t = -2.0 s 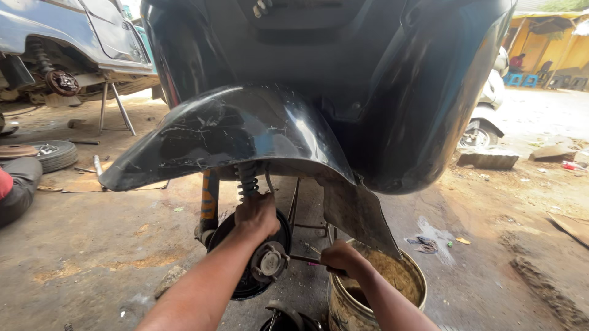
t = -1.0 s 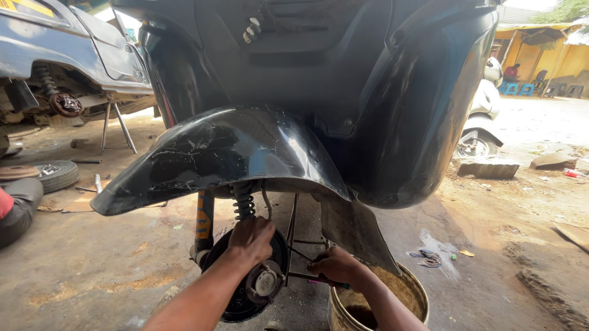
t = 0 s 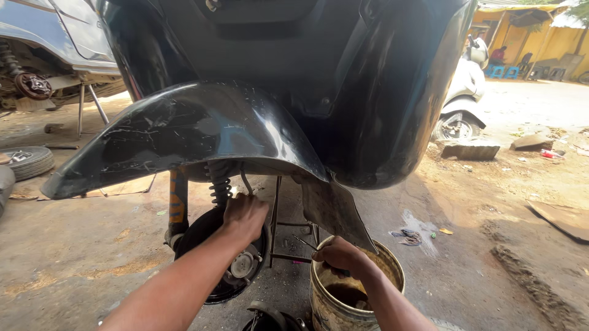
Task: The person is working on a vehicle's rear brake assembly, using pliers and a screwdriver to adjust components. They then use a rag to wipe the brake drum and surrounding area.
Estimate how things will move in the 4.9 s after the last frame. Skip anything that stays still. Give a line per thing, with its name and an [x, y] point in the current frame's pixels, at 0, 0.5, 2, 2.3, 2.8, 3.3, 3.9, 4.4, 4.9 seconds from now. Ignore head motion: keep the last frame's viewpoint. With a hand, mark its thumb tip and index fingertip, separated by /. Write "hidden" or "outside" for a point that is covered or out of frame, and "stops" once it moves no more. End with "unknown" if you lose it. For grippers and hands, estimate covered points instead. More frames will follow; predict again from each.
green-handled screwdriver: [315, 248] [311, 254] outside [306, 330] outside outside outside outside outside
left hand: [251, 219]/[250, 215] [246, 213]/[247, 218] outside/[269, 324] outside outside/[265, 317] outside/[257, 323] outside/[256, 330] outside outside/[253, 330]
right hand: [313, 255]/[319, 264] [310, 259]/[321, 267] [314, 329]/outside [313, 330]/outside outside outside outside outside outside

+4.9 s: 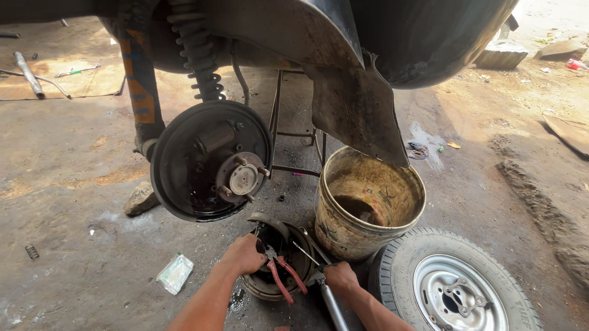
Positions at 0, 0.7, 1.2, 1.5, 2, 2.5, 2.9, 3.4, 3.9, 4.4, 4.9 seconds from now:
green-handled screwdriver: [316, 262] [309, 258] [310, 258] [312, 257] [312, 258] [316, 251] [310, 238] [317, 241] [315, 242] [312, 241] [309, 241]
red-handled pliers: [282, 272] [282, 272] [282, 272] [282, 272] [282, 272] [282, 272] [282, 272] [282, 272] [282, 272] [300, 272] [296, 271]
left hand: [263, 258]/[256, 247] [258, 254]/[249, 243] [268, 257]/[259, 245] [270, 258]/[261, 248] [262, 258]/[254, 250] [271, 254]/[266, 245] [292, 256]/[280, 245] [301, 253]/[278, 243] [298, 250]/[275, 244] [298, 254]/[278, 254] [294, 247]/[269, 254]
right hand: [326, 270]/[328, 279] [321, 258]/[329, 254] [321, 261]/[329, 259] [321, 259]/[327, 261] [325, 264]/[327, 269] [326, 254]/[332, 253] [317, 242]/[314, 244] [323, 246]/[320, 244] [322, 244]/[319, 242] [322, 242]/[310, 238] [323, 242]/[313, 238]

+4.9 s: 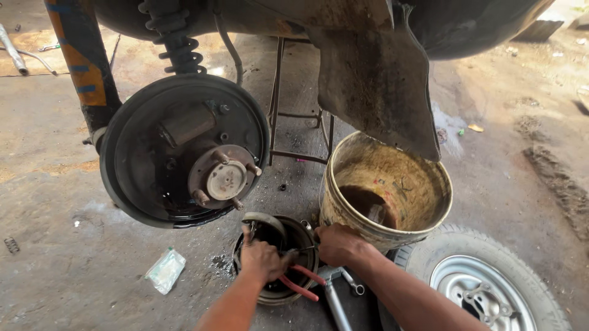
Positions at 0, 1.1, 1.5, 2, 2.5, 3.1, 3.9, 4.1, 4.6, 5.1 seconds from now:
green-handled screwdriver: [314, 246] hidden hidden hidden hidden hidden [349, 274] stops
red-handled pliers: [298, 278] [294, 264] stops
dirty cream plastic bucket: [386, 190] [386, 190] [386, 190] [386, 190] [386, 190] [386, 190] [386, 190] [383, 207] [387, 229] [387, 205]
plastic bottle with blue end: [376, 213] [376, 213] [376, 213] [376, 213] [376, 213] [376, 213] [376, 213] [376, 213] [372, 217] [367, 221]
left hand: [297, 250]/[268, 255] [272, 238]/[271, 244] [270, 241]/[267, 246] [273, 245]/[267, 249] [274, 247]/[265, 251] [257, 239]/[261, 230] [325, 206]/[296, 213] [350, 203]/[313, 213] [353, 261]/[310, 235] [354, 214]/[320, 217]
right hand: [330, 248]/[319, 241] [307, 250]/[316, 239] [327, 251]/[326, 247] [327, 253]/[323, 243] [327, 253]/[322, 245] [330, 254]/[327, 248] [392, 218]/[390, 220] [377, 240]/[385, 241] [369, 229]/[379, 216] [380, 223]/[378, 217]

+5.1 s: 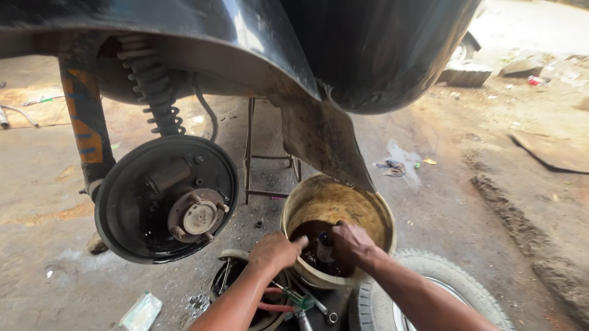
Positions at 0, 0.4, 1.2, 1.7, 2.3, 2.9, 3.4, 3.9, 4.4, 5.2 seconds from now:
dirty cream plastic bucket: [338, 231] [321, 232] stops
plastic bottle with blue end: [326, 246] [336, 208] [201, 176] [216, 171] [219, 192] [184, 189] [214, 132] [260, 209] [258, 218] [258, 230]
left hand: [309, 240]/[282, 246] [289, 214]/[281, 200] [180, 190]/[190, 172] [155, 187]/[160, 162] [151, 190]/[160, 156] [129, 198]/[156, 169] [135, 194]/[151, 173] [107, 200]/[121, 183] [157, 180]/[166, 170] [122, 187]/[146, 194]
right hand: [336, 247]/[334, 242] [347, 207]/[347, 193] [159, 124]/[177, 139] [174, 133]/[191, 127] [161, 146]/[195, 156] [88, 183]/[149, 143] [105, 181]/[133, 151] [195, 199]/[233, 184] [209, 192]/[245, 184] [213, 210]/[255, 205]

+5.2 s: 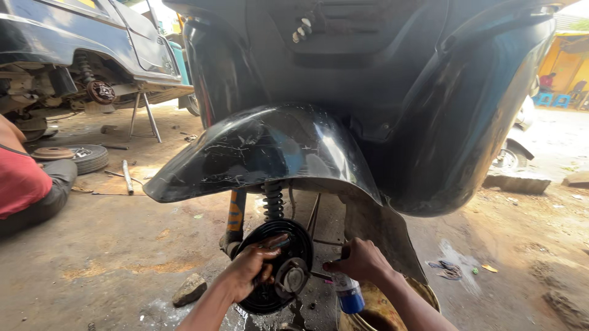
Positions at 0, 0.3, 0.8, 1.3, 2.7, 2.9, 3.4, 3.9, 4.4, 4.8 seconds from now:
plastic bottle with blue end: [348, 291] [357, 266] [330, 250] [374, 299] hidden hidden hidden hidden hidden hidden
dark wet rag: hidden hidden hidden hidden hidden hidden [381, 326] [371, 264] [272, 243] [276, 239]
left hand: [280, 245]/[287, 252] [274, 230]/[290, 242] [291, 238]/[294, 239] [271, 248]/[267, 250] [293, 253]/[300, 252] [292, 255]/[299, 252] [293, 250]/[299, 251] [293, 254]/[294, 254] [257, 222]/[279, 231] [264, 250]/[252, 250]
right hand: [326, 268]/[350, 271] [327, 252]/[336, 246] [296, 239]/[310, 229] [375, 309]/[374, 294] outside/[371, 327] outside/[371, 325] [366, 323]/[366, 327] [386, 239]/[376, 246] [291, 237]/[280, 219] [289, 234]/[286, 214]

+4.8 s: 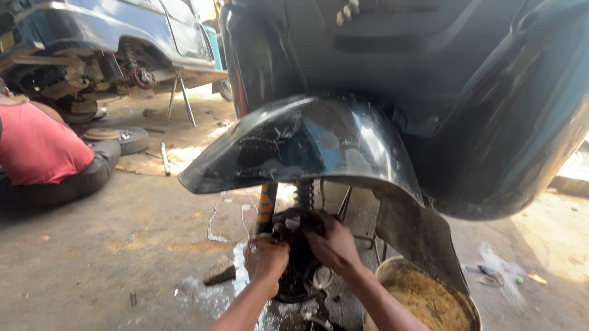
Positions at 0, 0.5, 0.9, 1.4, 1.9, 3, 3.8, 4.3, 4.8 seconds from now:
dark wet rag: [298, 239] [312, 225] [317, 229] [328, 226] [367, 238] [342, 254] [370, 247] [338, 253] [336, 248]
left hand: [285, 249]/[272, 248] [301, 242]/[286, 216] [307, 238]/[296, 225] [303, 241]/[289, 238] [306, 234]/[299, 242] [305, 238]/[314, 244] [303, 245]/[295, 244] [300, 244]/[291, 242] [304, 239]/[295, 239]
right hand: [312, 234]/[309, 214] [318, 233]/[323, 224] [322, 231]/[328, 231] [353, 209]/[371, 212] [399, 208]/[401, 209] [323, 235]/[325, 218] [359, 208]/[367, 210] [327, 222]/[323, 222] [318, 229]/[314, 222]

